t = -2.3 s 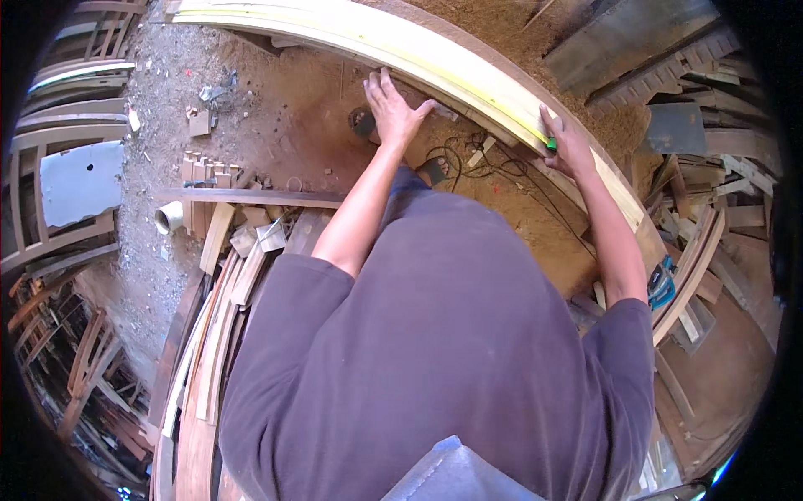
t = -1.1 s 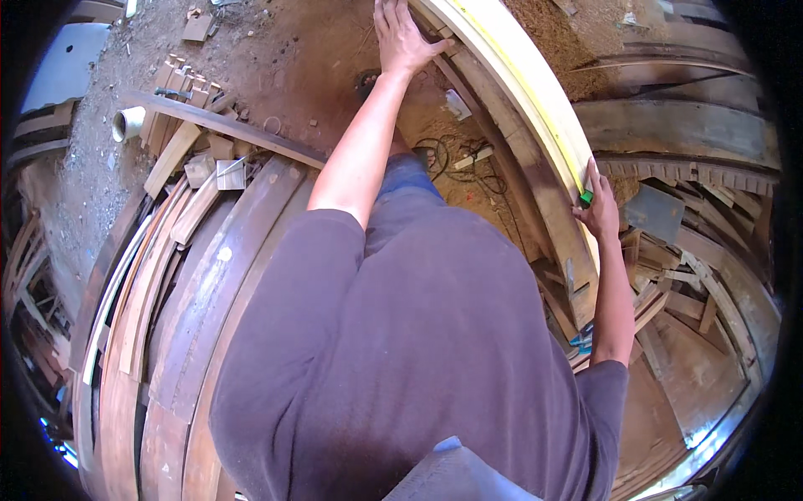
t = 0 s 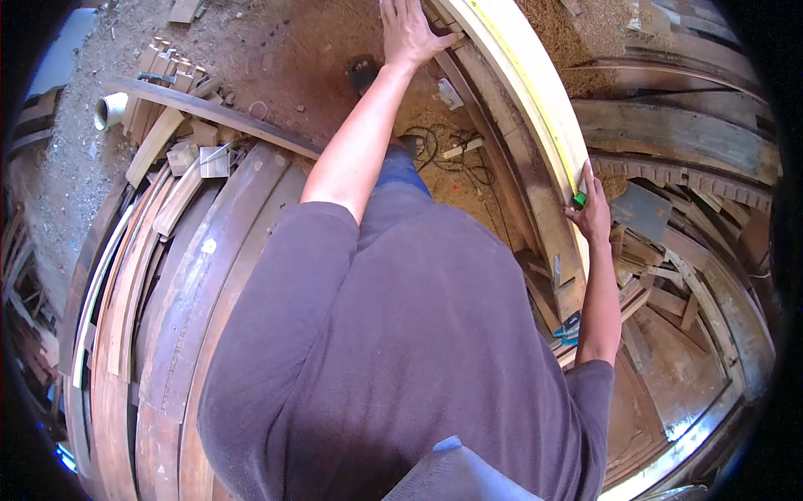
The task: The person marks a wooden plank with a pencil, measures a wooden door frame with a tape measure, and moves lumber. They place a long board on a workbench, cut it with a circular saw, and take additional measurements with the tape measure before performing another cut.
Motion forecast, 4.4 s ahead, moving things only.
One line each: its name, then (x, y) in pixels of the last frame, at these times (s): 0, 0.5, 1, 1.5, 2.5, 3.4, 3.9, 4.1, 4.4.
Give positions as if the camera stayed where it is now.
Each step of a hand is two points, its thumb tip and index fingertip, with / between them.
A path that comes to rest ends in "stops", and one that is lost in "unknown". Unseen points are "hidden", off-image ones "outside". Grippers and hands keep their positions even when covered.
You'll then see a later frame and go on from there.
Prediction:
green and black tape measure: (578, 199) (576, 200) (574, 201) (575, 200) (568, 196) (557, 196) (541, 189) stops
left hand: (457, 33)/outside (459, 35)/outside (461, 37)/outside (453, 26)/outside (442, 22)/outside (530, 97)/(551, 79) (530, 140)/(560, 118) (535, 144)/(559, 122) (538, 151)/(566, 130)
right hand: (570, 213)/(589, 161) (568, 212)/(587, 161) (566, 212)/(586, 161) (566, 212)/(586, 161) (561, 207)/(581, 160) (561, 191)/(576, 180) (597, 209)/(608, 208) (652, 295)/(662, 266) (668, 283)/(659, 289)

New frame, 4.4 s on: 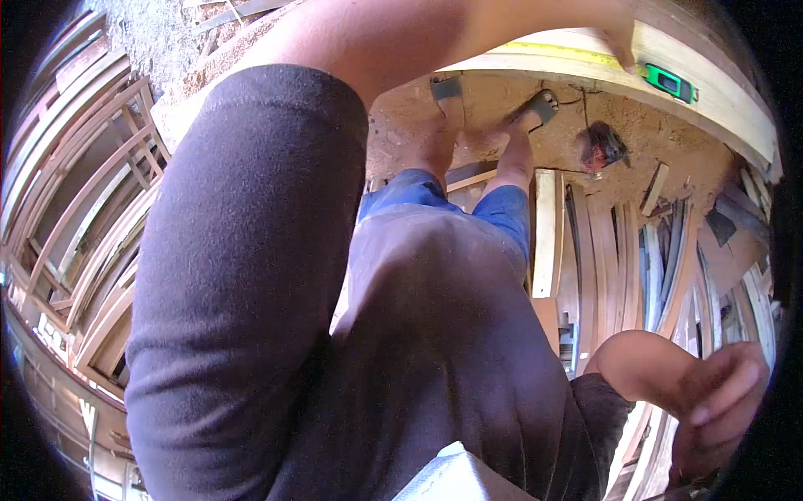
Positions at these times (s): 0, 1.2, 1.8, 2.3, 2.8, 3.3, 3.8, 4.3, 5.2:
green and black tape measure: (669, 84) (669, 84) (669, 84) (659, 68) (708, 119) (650, 72) (623, 54) (605, 55) (616, 67)
black marking pencil: hidden (511, 77) (506, 84) (680, 105) (740, 180) (709, 144) (661, 102) (640, 89) (645, 98)
left hand: (628, 69)/outside (626, 67)/outside (625, 65)/outside (618, 60)/outside (269, 87)/(298, 73) (248, 82)/(255, 66) (237, 86)/(245, 67) (241, 94)/(257, 74) (259, 100)/(289, 98)
right hand: (657, 475)/(672, 460) (460, 74)/(458, 58) (463, 83)/(467, 73) (653, 74)/(680, 67) (715, 140)/(738, 129) (643, 92)/(675, 75) (606, 70)/(639, 44) (590, 71)/(621, 48) (606, 81)/(637, 60)

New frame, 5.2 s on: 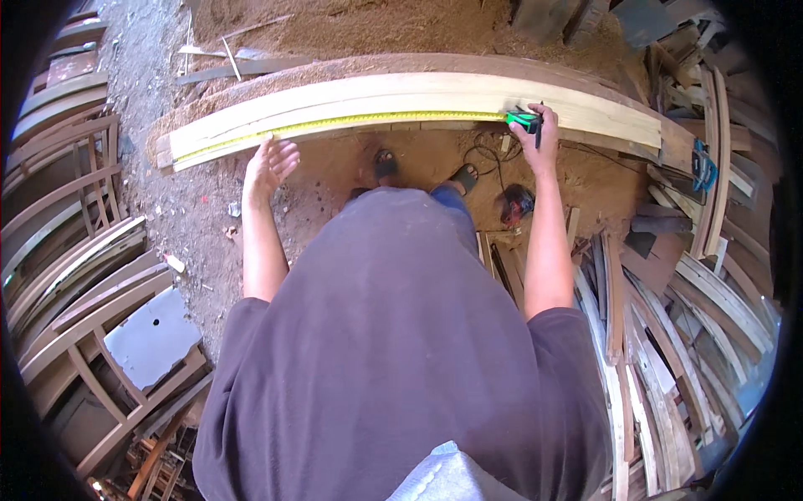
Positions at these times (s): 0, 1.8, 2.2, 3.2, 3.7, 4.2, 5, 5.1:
green and black tape measure: (522, 121) (444, 230) (376, 259) (232, 102) (237, 103) (231, 104) (221, 99) (220, 99)
red and silver circular saw: (516, 203) (516, 203) (523, 204) (526, 253) (388, 174) (394, 154) (416, 171) (416, 169)
long pale wooden planks: (414, 98) (414, 98) (414, 98) (414, 98) (414, 98) (414, 98) (432, 97) (432, 96)
left hand: (268, 134)/(285, 143) (451, 203)/(440, 219) (378, 235)/(372, 246) (249, 95)/(225, 92) (254, 95)/(228, 93) (247, 97)/(228, 96) (236, 90)/(215, 95) (236, 91)/(214, 96)
right hand: (514, 123)/(532, 106) (529, 199)/(532, 199) (501, 209)/(509, 204) (512, 280)/(523, 281) (382, 207)/(396, 202) (363, 197)/(378, 187) (352, 201)/(367, 182) (351, 201)/(368, 178)

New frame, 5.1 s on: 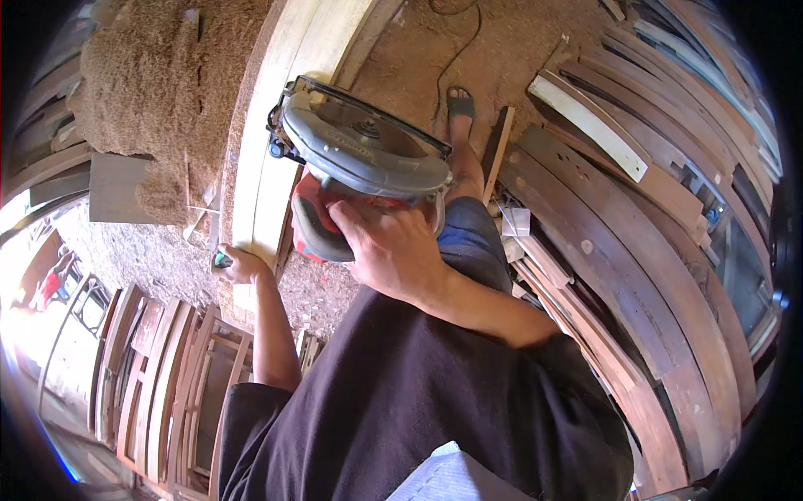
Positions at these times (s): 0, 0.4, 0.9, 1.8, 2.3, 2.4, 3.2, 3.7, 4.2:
green and black tape measure: (222, 259) (225, 261) (232, 258) (236, 253) (236, 253) (235, 253) (237, 249) (233, 250) (233, 208)
red and silver circular saw: (355, 163) (343, 159) (322, 157) (291, 146) (270, 141) (268, 139) (230, 126) (279, 126) outside
long pale wooden planks: (297, 63) (288, 71) (281, 102) (294, 133) (294, 127) (293, 127) (299, 155) (316, 72) outside
left hand: (221, 243)/(218, 261) (223, 244)/(220, 262) (231, 242)/(223, 254) (238, 234)/(221, 254) (239, 232)/(219, 254) (239, 232)/(219, 254) (240, 230)/(221, 251) (234, 232)/(218, 251) (250, 181)/(207, 203)
right hand: (359, 245)/(343, 214) (355, 239)/(341, 212) (351, 224)/(352, 207) (315, 188)/(330, 179) (296, 175)/(311, 168) (295, 173)/(308, 164) (241, 150)/(235, 126) (318, 148)/(330, 114) (604, 7)/outside

